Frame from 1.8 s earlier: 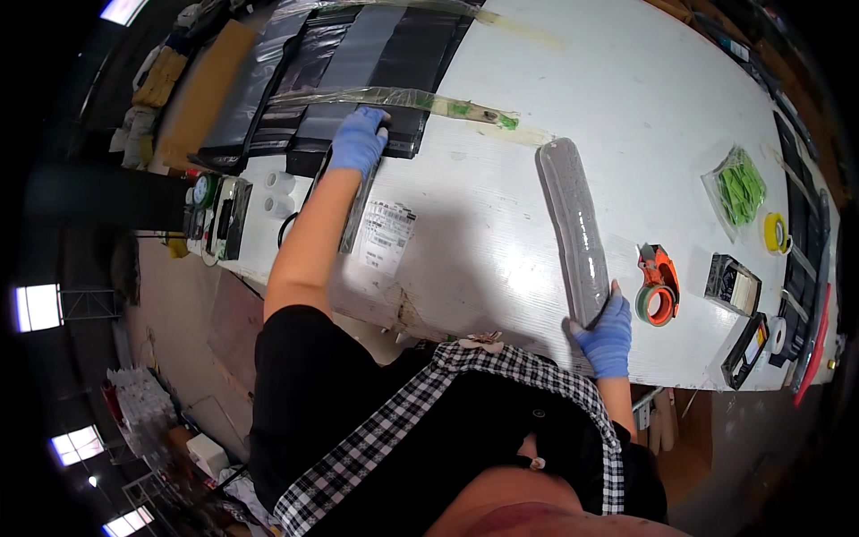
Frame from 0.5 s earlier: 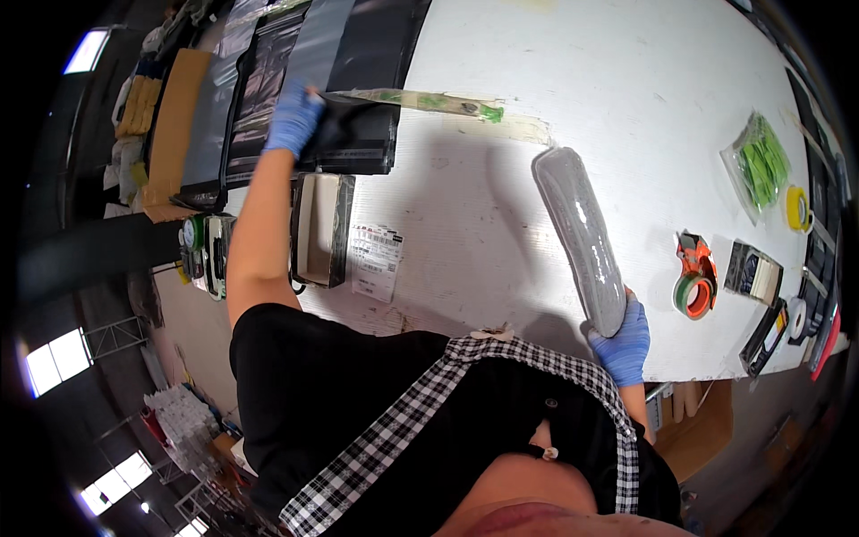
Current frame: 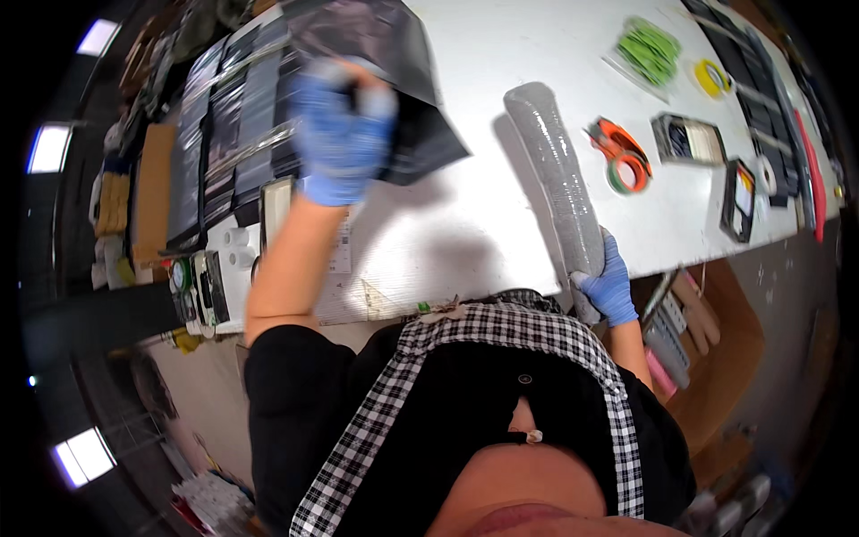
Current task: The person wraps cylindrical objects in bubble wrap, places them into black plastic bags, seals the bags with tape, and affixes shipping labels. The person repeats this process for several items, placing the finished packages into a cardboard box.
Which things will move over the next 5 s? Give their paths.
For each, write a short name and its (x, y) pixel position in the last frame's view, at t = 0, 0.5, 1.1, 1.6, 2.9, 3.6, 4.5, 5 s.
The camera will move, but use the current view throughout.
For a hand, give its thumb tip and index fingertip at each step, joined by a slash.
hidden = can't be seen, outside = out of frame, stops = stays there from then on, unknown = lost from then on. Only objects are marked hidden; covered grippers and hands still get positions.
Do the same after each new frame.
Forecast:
gray bubble-wrapped roll: (564, 188) (536, 250) (535, 231) (511, 215) (525, 241) (527, 246) (551, 245) (534, 240)
black plastic mailer bag: (389, 87) (508, 116) (501, 85) (468, 76) (512, 140) (509, 144) (530, 158) (518, 168)
small paper card: hidden hidden hidden hidden (689, 136) (696, 139) (549, 225) hidden
left hand: (371, 86)/(361, 78) (494, 165)/(492, 163) (481, 151)/(470, 140) (481, 157)/(475, 150) (516, 224)/(499, 205) (515, 228)/(498, 206) (537, 214)/(537, 204) (507, 241)/(497, 228)
right hand: (575, 274)/(596, 228) (570, 332)/(581, 281) (543, 286)/(565, 227) (526, 144)/(538, 129) (699, 139)/(698, 139) (700, 133)/(705, 136) (549, 250)/(558, 230) (544, 266)/(550, 237)

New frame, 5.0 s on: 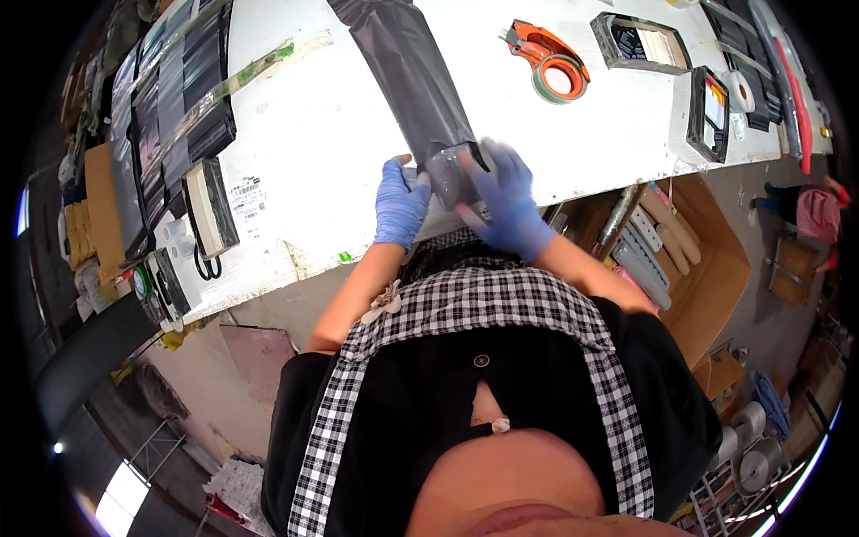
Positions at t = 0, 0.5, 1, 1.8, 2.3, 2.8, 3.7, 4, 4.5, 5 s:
black plastic mailer bag: (413, 87) (379, 100) (382, 129) (388, 127) (391, 143) (384, 144) (377, 184) (363, 185) stops
white shipping label: (248, 203) (248, 203) (248, 203) (248, 203) (248, 203) (248, 203) (248, 203) (252, 202) (277, 259) (394, 220)
left hand: (422, 177)/(412, 163) (404, 191)/(407, 194) (397, 222)/(395, 215) (415, 206)/(414, 208) (378, 195)/(383, 182) (403, 219)/(403, 210) (390, 241)/(392, 239) (283, 220)/(265, 216) (287, 236)/(281, 233) (393, 265)/(393, 250)
right hand: (464, 203)/(468, 166) (453, 193)/(453, 163) (428, 208)/(421, 193) (425, 229)/(423, 224) (539, 225)/(546, 217) (451, 203)/(450, 196) (477, 218)/(474, 214) (501, 216)/(501, 207) (455, 225)/(450, 208) (412, 217)/(412, 204)

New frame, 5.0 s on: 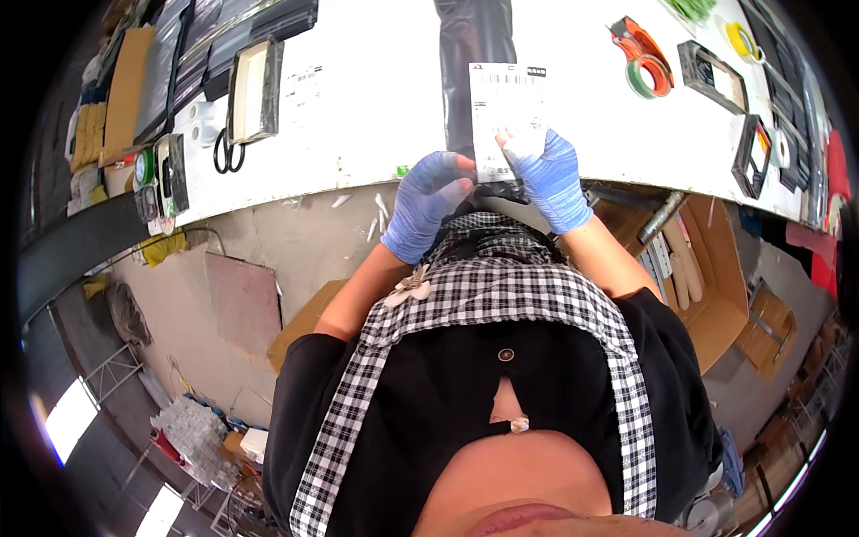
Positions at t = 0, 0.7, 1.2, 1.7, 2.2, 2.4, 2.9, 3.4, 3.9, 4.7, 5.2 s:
black plastic mailer bag: (472, 56) (472, 56) (472, 56) (472, 56) (490, 46) (493, 57) (489, 92) (494, 109) (489, 119) (479, 90) (469, 85)
white shipping label: (509, 118) (523, 142) (501, 139) (490, 58) (492, 54) (494, 65) (490, 97) (495, 110) (494, 112) (467, 86) (484, 94)
orange tape dispenser: (642, 59) (642, 59) (642, 59) (642, 59) (642, 59) (642, 59) (640, 63) (520, 219) (536, 250) (474, 210) (422, 199)
white label backing paper: hidden hidden hidden (308, 221) (334, 188) hidden hidden hidden hidden hidden hidden
left hand: (468, 181)/(470, 168) (495, 186)/(496, 184) (493, 186)/(489, 180) (295, 227)/(279, 212) (502, 110)/(492, 63) (499, 97)/(464, 60) (488, 215)/(444, 152) (471, 199)/(476, 201) (423, 194)/(426, 195) (419, 193)/(427, 168) (426, 208)/(381, 182)
right hand: (504, 137)/(501, 129) (520, 144)/(529, 128) (511, 183)/(511, 172) (557, 75)/(549, 66) (522, 95)/(521, 61) (497, 110)/(512, 69) (651, 78)/(662, 70) (537, 233)/(546, 199) (541, 265)/(552, 235) (486, 234)/(487, 200) (440, 223)/(448, 179)

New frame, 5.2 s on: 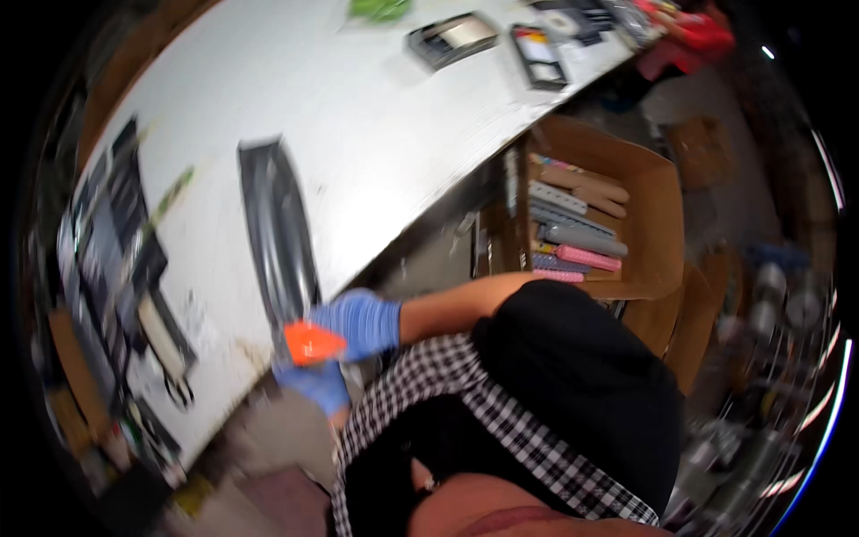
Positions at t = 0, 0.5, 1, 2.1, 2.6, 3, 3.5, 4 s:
black plastic mailer bag: (279, 235) (274, 258) (299, 260) (290, 251) (287, 236) (319, 195) (736, 305) hidden
white shipping label: (289, 235) (307, 227) (326, 219) (311, 217) (298, 226) (287, 205) (740, 311) hidden
orange tape dispenser: (310, 342) (328, 324) (371, 316) (404, 305) (430, 197) (380, 110) stops
left hand: (327, 344)/(281, 349) (318, 331)/(291, 323) (333, 330)/(333, 319) (328, 326)/(292, 306) (321, 303)/(275, 290) (351, 313)/(306, 281) (404, 279)/(414, 243) (354, 298)/(334, 262)
right hand: (335, 350)/(316, 314) (364, 335)/(320, 312) (415, 330)/(381, 313) (413, 313)/(404, 296) (435, 174)/(420, 177) (363, 273)/(357, 210) (690, 290)/(683, 280) (430, 247)/(422, 227)

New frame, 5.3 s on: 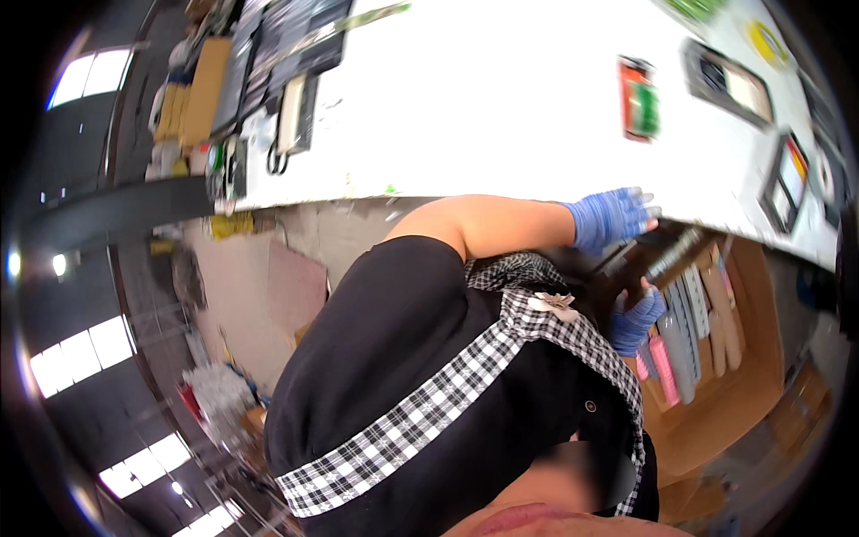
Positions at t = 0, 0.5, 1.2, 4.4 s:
gray bubble-wrapped roll: (678, 352) (678, 352) (684, 346) (632, 200)
left hand: (616, 245)/(658, 222) (658, 175)/(707, 176) (657, 178)/(709, 171) unknown
right hand: (629, 293)/(647, 281) (613, 346)/(619, 352) (668, 320)/(658, 311) (600, 322)/(653, 266)

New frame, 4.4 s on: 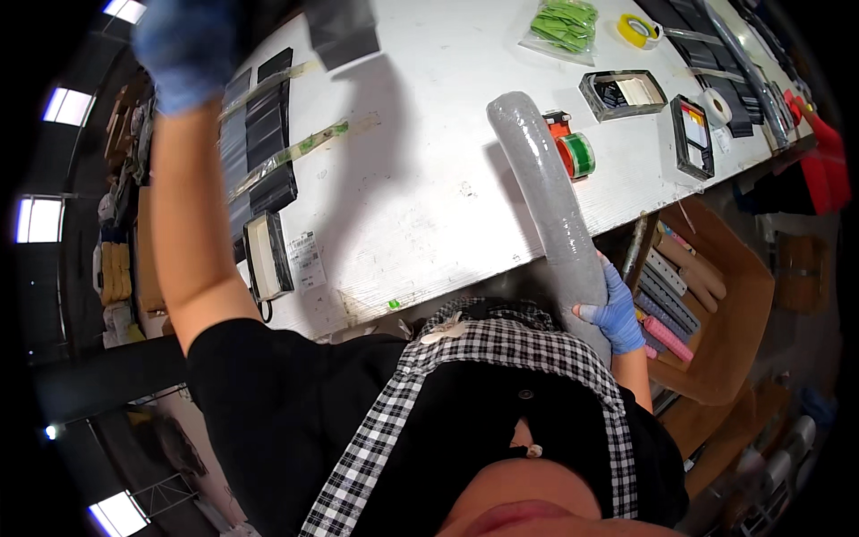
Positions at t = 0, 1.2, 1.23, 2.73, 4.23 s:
gray bubble-wrapped roll: (554, 215) (513, 265) (513, 263) hidden hidden
gray plastic mailer bag: hidden (456, 123) (458, 122) (435, 121) (443, 110)
right hand: (578, 312)/(594, 252) (561, 351)/(563, 295) (558, 351)/(563, 293) (610, 123)/(614, 124) (549, 156)/(547, 153)

